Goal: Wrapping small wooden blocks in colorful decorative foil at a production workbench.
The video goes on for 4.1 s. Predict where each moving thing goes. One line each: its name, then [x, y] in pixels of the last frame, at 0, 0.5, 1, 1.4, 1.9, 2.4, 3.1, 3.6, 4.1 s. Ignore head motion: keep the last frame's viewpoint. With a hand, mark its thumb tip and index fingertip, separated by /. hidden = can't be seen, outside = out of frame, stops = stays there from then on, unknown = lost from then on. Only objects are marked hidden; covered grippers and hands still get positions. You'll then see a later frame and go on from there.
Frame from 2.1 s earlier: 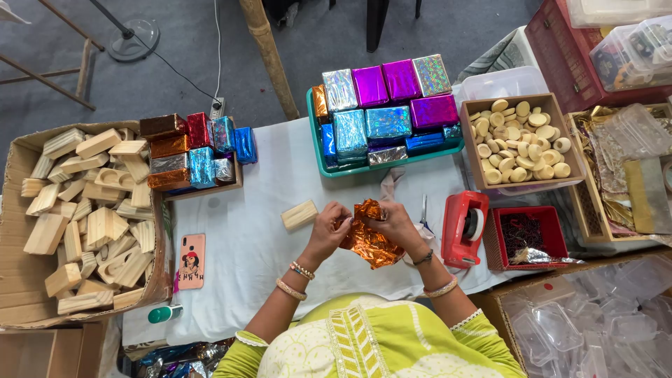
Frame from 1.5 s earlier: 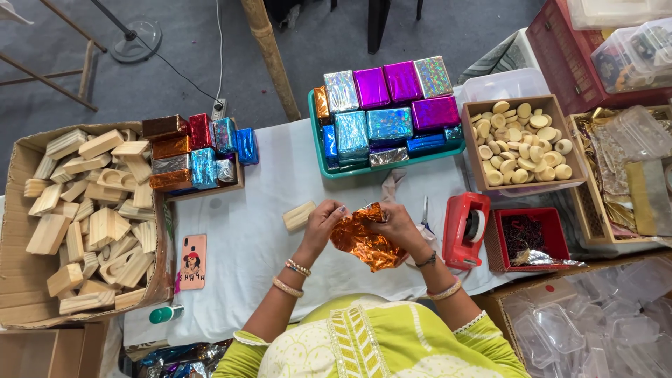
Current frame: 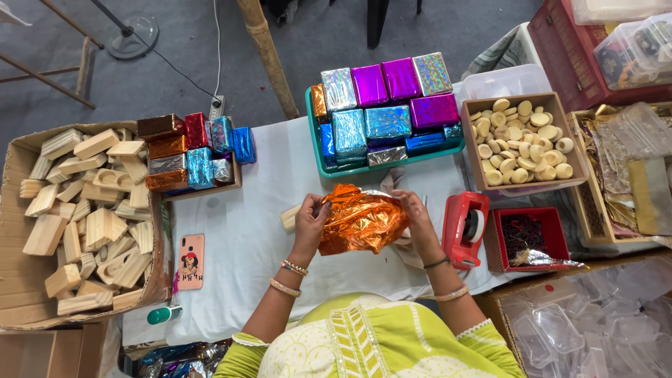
orange and silver foil sheet: [361, 220] [353, 220] [335, 224] [334, 227] [332, 229] [347, 252] [343, 241] [348, 233] [347, 232]
left hand: [329, 203]/[324, 207] [311, 205]/[306, 204] [289, 206]/[290, 207] [293, 211]/[285, 209] [302, 221]/[297, 214] [336, 223]/[333, 220] [343, 220]/[347, 197] [343, 213]/[344, 201] [344, 205]/[344, 197]
right hand: [405, 197]/[394, 194] [394, 207]/[393, 202] [374, 214]/[367, 210] [374, 212]/[370, 212] [370, 217]/[375, 212] [361, 223]/[358, 225] [350, 219]/[349, 195] [363, 206]/[362, 202] [355, 203]/[354, 183]

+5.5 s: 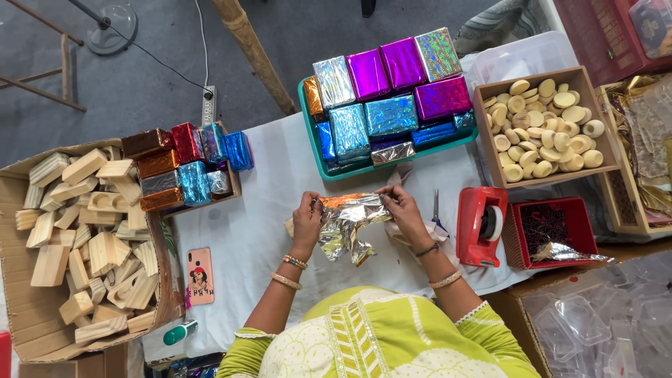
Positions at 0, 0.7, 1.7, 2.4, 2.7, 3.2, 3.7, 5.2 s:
orange and silver foil sheet: [351, 223] [340, 224] [340, 230] [348, 232] [341, 232] [333, 234] [332, 241] [314, 229]
small wooden block: [291, 226] [291, 226] [291, 226] [291, 226] [291, 226] [291, 226] [291, 226] [318, 185]
left hand: [321, 201]/[321, 200] [312, 205]/[312, 202] [311, 205]/[304, 201] [305, 212]/[302, 205] [298, 223]/[293, 209] [288, 218]/[287, 220] [298, 235]/[291, 230] [303, 217]/[302, 200]
right hand: [383, 197]/[377, 193] [373, 201]/[373, 194] [351, 225]/[349, 216] [390, 198]/[378, 197] [369, 225]/[361, 221] [361, 231]/[358, 221] [354, 226]/[361, 225] [328, 193]/[340, 176]

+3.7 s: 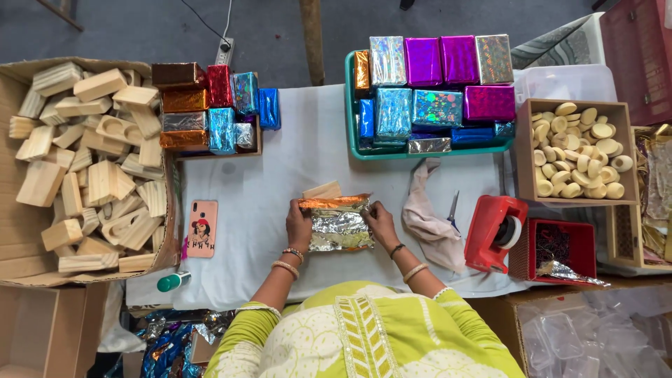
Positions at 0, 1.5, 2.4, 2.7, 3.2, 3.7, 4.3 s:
orange and silver foil sheet: [338, 223] [325, 206] [326, 187] [323, 190] [324, 196] stops
small wooden block: [321, 192] [351, 161] [313, 184] [314, 187] [321, 189] [321, 189] hidden
left hand: [305, 210]/[299, 203] [316, 193]/[319, 175] [309, 166]/[315, 152] [305, 163]/[309, 158] [309, 165]/[309, 163] [314, 189]/[311, 187] [308, 206]/[309, 202]
right hand: [363, 211]/[369, 212] [350, 172]/[364, 159] [322, 201]/[318, 183] [325, 204]/[322, 177] [329, 201]/[327, 176] [340, 199]/[334, 174] [341, 195]/[339, 190]

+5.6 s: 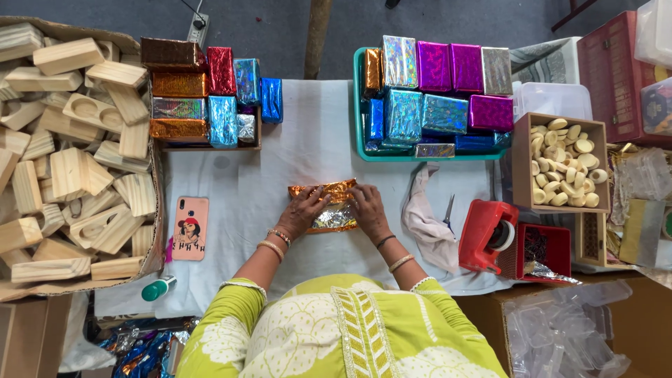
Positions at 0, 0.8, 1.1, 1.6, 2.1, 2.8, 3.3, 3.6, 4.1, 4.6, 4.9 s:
orange and silver foil sheet: [328, 207] [323, 193] [322, 193] [321, 195] [319, 195] [316, 194] [320, 193] stops
left hand: [315, 207]/[327, 194] [315, 206]/[328, 195] [318, 206]/[324, 194] [312, 198]/[307, 194] [303, 190]/[300, 187] [326, 211]/[332, 195] [326, 213]/[328, 190] stops
right hand: [349, 201]/[349, 189] [338, 200]/[339, 196] [335, 192]/[338, 191] [332, 190]/[338, 184] [332, 191]/[337, 182] [332, 187]/[337, 181] [347, 189]/[350, 181] [354, 184]/[356, 188] [349, 200]/[360, 200] [357, 202]/[359, 200] [360, 196]/[364, 190]

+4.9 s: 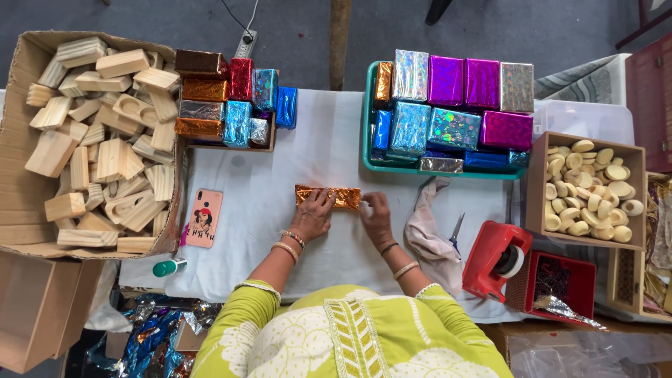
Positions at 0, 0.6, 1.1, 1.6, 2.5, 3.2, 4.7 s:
left hand: [327, 216]/[333, 192] [325, 220]/[333, 193] [325, 219]/[332, 194] [304, 208]/[289, 200] [317, 196]/[316, 184] [327, 213]/[331, 194] [333, 216]/[338, 189]
right hand: [359, 203]/[364, 197] [350, 191]/[349, 188] [337, 193]/[334, 188] [332, 199]/[331, 190] [332, 202]/[331, 189] [332, 202]/[331, 190] [505, 281]/[508, 284]

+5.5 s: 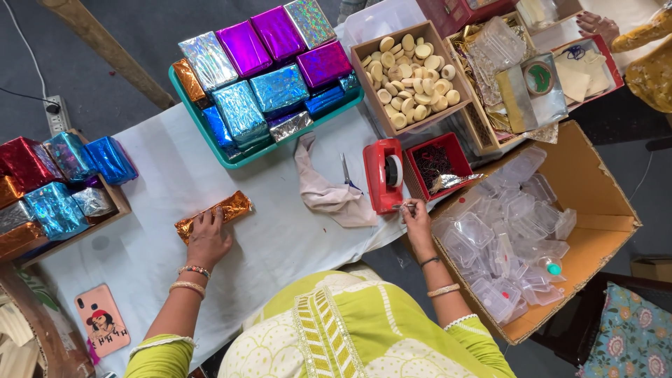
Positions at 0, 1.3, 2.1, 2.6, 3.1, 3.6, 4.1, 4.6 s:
orange and silver foil sheet: [214, 215] [214, 222] [212, 223] [211, 222] [213, 223] [205, 228] stops
piece of clear tape: [401, 206] [401, 210] [406, 209] [405, 207] [356, 227] [213, 213] [207, 212] [208, 210]
right hand: [401, 207]/[403, 202] [402, 211]/[404, 210] [403, 209]/[406, 209] [402, 206]/[406, 206] [349, 228]/[352, 227] [217, 216]/[216, 211] [216, 219]/[209, 212] [210, 213]/[211, 206]

